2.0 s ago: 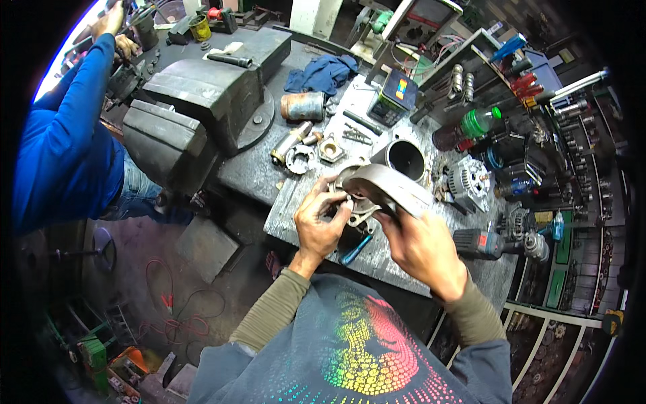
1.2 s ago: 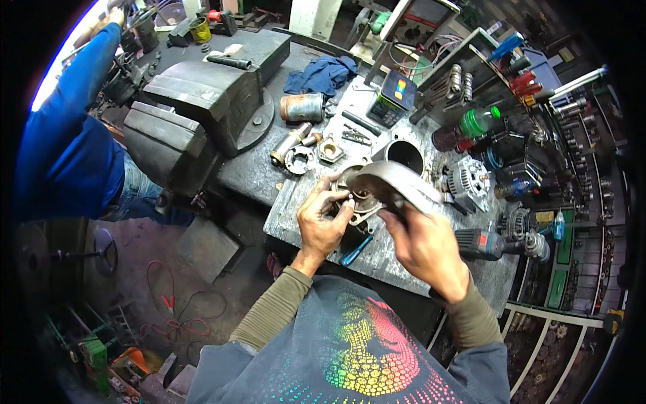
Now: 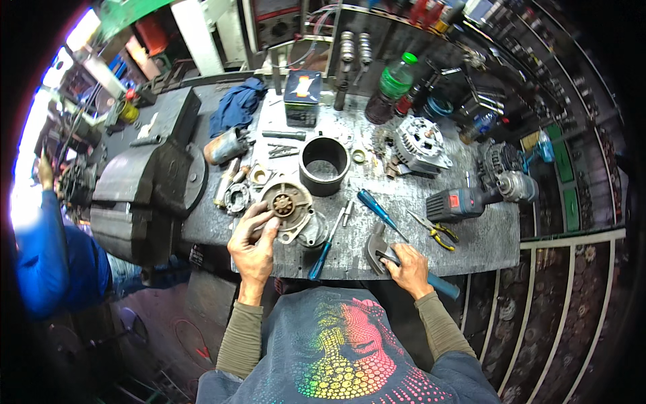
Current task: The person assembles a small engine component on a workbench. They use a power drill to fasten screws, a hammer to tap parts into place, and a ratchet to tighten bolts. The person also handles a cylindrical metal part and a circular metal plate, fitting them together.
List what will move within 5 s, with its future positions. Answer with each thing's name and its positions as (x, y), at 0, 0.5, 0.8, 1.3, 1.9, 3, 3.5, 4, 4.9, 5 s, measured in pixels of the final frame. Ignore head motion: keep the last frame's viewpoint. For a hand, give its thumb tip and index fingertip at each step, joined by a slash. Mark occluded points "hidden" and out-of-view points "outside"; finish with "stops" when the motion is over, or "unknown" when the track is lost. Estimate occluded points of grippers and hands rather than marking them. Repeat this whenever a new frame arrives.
cordless impact wrench: (482, 198) (482, 198) (481, 195) (498, 204) (444, 265) (395, 261) (394, 245) (355, 213) (352, 207) (360, 204)
starter motor housing with pinion gear: (289, 210) (286, 207) (286, 207) (286, 207) (286, 207) (286, 207) (286, 207) (283, 206) (320, 207) (323, 208)
dark impact socket: hidden hidden hidden (397, 198) (327, 268) (326, 242) (316, 228) (297, 217) (308, 216) (315, 217)
short dark screwdriver bit: hidden hidden hidden hidden hidden hidden hidden (283, 220) (297, 219) (303, 220)
left hand: (275, 223)/(271, 214) (333, 241)/(332, 213) (343, 216)/(341, 207) (404, 202)/(404, 174) (332, 280)/(341, 259) (310, 255)/(310, 228) (290, 249)/(291, 211) (271, 248)/(275, 197) (317, 238)/(303, 180) (319, 235)/(306, 184)
right hand: (387, 261)/(393, 248) (480, 220)/(492, 201) (476, 201)/(473, 179) (489, 219)/(489, 200) (423, 298)/(412, 279) (372, 299)/(367, 263) (376, 283)/(369, 251) (360, 256)/(345, 218) (367, 241)/(341, 210) (373, 248)/(348, 216)

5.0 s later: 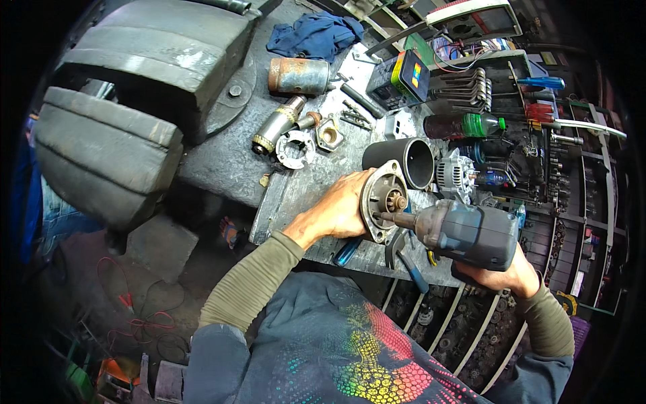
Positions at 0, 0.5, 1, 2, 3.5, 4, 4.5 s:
cordless impact wrench: (468, 236) (481, 258) (483, 253) (483, 255) (482, 230) stops
starter motor housing with pinion gear: (384, 202) (387, 209) (385, 207) (386, 202) (386, 202) (391, 191) (443, 230)
dark impact socket: (403, 219) (411, 234) (410, 234) (376, 212) (417, 247) hidden hidden
short dark screwdriver bit: (384, 215) (388, 227) (386, 225) hidden (411, 235) hidden hidden
left hand: (381, 231)/(385, 173) (380, 229)/(377, 175) (376, 228)/(377, 177) (362, 215)/(366, 204) (421, 246)/(408, 234) (265, 269)/(264, 266) (309, 250)/(312, 236)
right hand: (458, 270)/(453, 240) (468, 296)/(456, 272) (463, 294)/(457, 273) (461, 274)/(473, 245) (409, 253)/(421, 235) (368, 208)/(381, 187) (469, 231)/(433, 202)

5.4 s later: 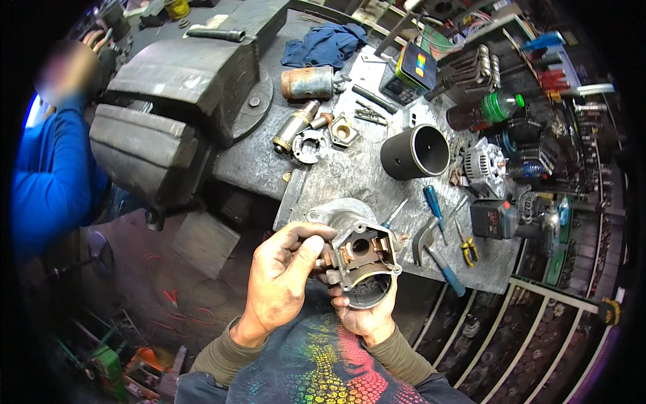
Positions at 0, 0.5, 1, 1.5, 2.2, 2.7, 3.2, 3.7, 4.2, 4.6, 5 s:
starter motor housing with pinion gear: (357, 252) (348, 209) (231, 111) (208, 99) (211, 104) (204, 106) (181, 112) (192, 113) (175, 117) (179, 119) (172, 115)
steel vise handle bar: (172, 212) (172, 212) (194, 206) (146, 241) (196, 195) (161, 283) (173, 205) (161, 249) (186, 207) (104, 206) (218, 228)
grey sliding vise jaw: (143, 151) (143, 151) (184, 131) (96, 177) (195, 121) (63, 218) (176, 138) (97, 181) (176, 139) (150, 151) (169, 148)
left hand: (319, 238)/(332, 233) (230, 227)/(229, 218) (223, 211)/(210, 201) (178, 222)/(153, 213) (196, 191)/(193, 186) (234, 267)/(204, 240) (139, 183)/(134, 190) (238, 251)/(212, 250) (206, 214)/(211, 206) (98, 188)/(90, 192) (230, 232)/(239, 225)
right hand: (392, 256)/(343, 247) (385, 224)/(354, 204) (266, 158)/(297, 84) (254, 147)/(267, 75) (259, 142)/(264, 82) (250, 148)/(264, 77) (247, 161)/(252, 78) (252, 156)/(258, 78) (242, 162)/(248, 78) (243, 160)/(249, 80) (237, 166)/(251, 83)

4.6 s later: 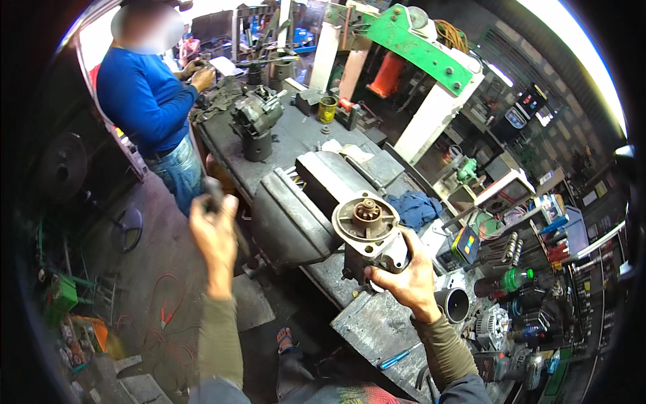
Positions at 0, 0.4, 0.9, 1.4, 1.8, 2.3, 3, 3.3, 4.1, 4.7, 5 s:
starter motor housing with pinion gear: (369, 234) (368, 232) (368, 234) (367, 235) (366, 236) (364, 233) (354, 221) (354, 221) (355, 221) (349, 224) (348, 221)
steel vise handle bar: (227, 222) (280, 301) (218, 217) (216, 208) (232, 214) (215, 209) (221, 223) (295, 322) (233, 245) (224, 239) (212, 239)
grey sliding vise jaw: (291, 220) (288, 225) (290, 220) (280, 225) (283, 223) (273, 228) (275, 228) (285, 225) (284, 227) (280, 232) (261, 229)
left hand: (233, 207)/(218, 200) (281, 309)/(291, 308) (217, 226)/(217, 207) (213, 239)/(219, 211) (236, 286)/(247, 259) (231, 258)/(231, 228) (200, 211)/(202, 204) (298, 334)/(307, 326) (220, 213)/(223, 218) (222, 204)/(221, 212) (212, 211)/(213, 214)
right hand: (370, 270)/(390, 229) (366, 271)/(391, 231) (363, 272)/(388, 233) (363, 273)/(389, 233) (364, 273)/(390, 234) (363, 271)/(390, 233) (352, 260)/(379, 223) (352, 261)/(378, 225) (352, 267)/(378, 221) (345, 270)/(372, 228) (336, 268)/(371, 223)

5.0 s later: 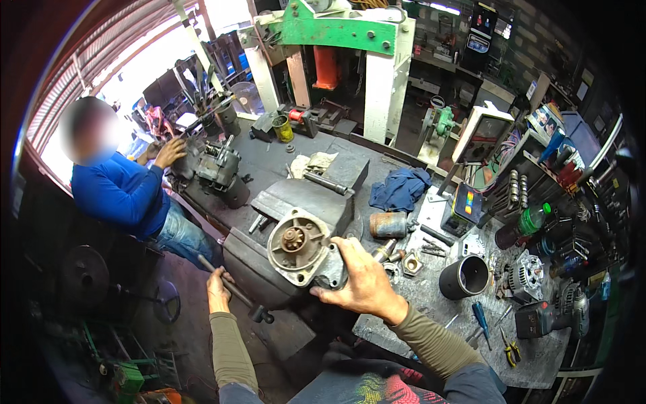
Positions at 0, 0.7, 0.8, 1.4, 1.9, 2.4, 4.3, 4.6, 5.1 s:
claw hammer with blue handle: hidden (494, 357) (494, 357) (483, 367) (501, 342) (470, 252) (268, 94) (395, 162) (453, 323)
short dark screwdriver bit: hidden hidden hidden hidden (207, 210) (295, 204) (304, 207) (298, 205) hidden
left hand: (220, 265)/(223, 268) (255, 225)/(253, 220) (253, 228)/(250, 223) (246, 235)/(241, 233) (216, 219)/(218, 216) (300, 213)/(302, 200) (307, 214)/(306, 206) (306, 212)/(304, 205) (262, 194)/(264, 188)
right hand: (316, 291)/(334, 238) (448, 331)/(453, 326) (451, 339)/(456, 335) (470, 367)/(483, 353) (498, 340)/(507, 327) (457, 259)/(459, 236) (291, 154)/(283, 126) (394, 187)/(387, 154) (421, 312)/(420, 298)

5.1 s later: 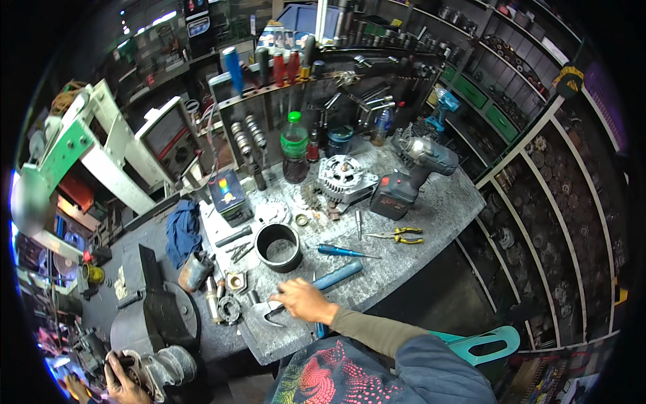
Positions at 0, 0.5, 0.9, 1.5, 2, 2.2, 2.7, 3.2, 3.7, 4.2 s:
claw hammer with blue handle: (311, 289) (334, 269) stops
dark impact socket: hidden hidden hidden hidden hidden (333, 63) (324, 44) (314, 24) (355, 247) (276, 251)
slim silver socket: (358, 224) (358, 224) (359, 220) (377, 228) (387, 252) (387, 256) hidden hidden hidden hidden
left hand: (111, 357)/(110, 349) (107, 361)/(106, 354) (93, 370)/(78, 357) (342, 250)/(338, 244) (350, 212)/(350, 202) (341, 69)/(336, 64) (305, 37)/(296, 34) (327, 27)/(318, 23) (359, 241)/(358, 252) (286, 260)/(279, 237)
right hand: (285, 302)/(272, 294) (423, 191)/(428, 182) (352, 229)/(362, 218) (374, 238)/(369, 226) (371, 254)/(372, 259) (372, 261)/(372, 264) (415, 240)/(409, 246) (438, 201)/(440, 198) (424, 196)/(428, 181) (401, 182)/(398, 172)

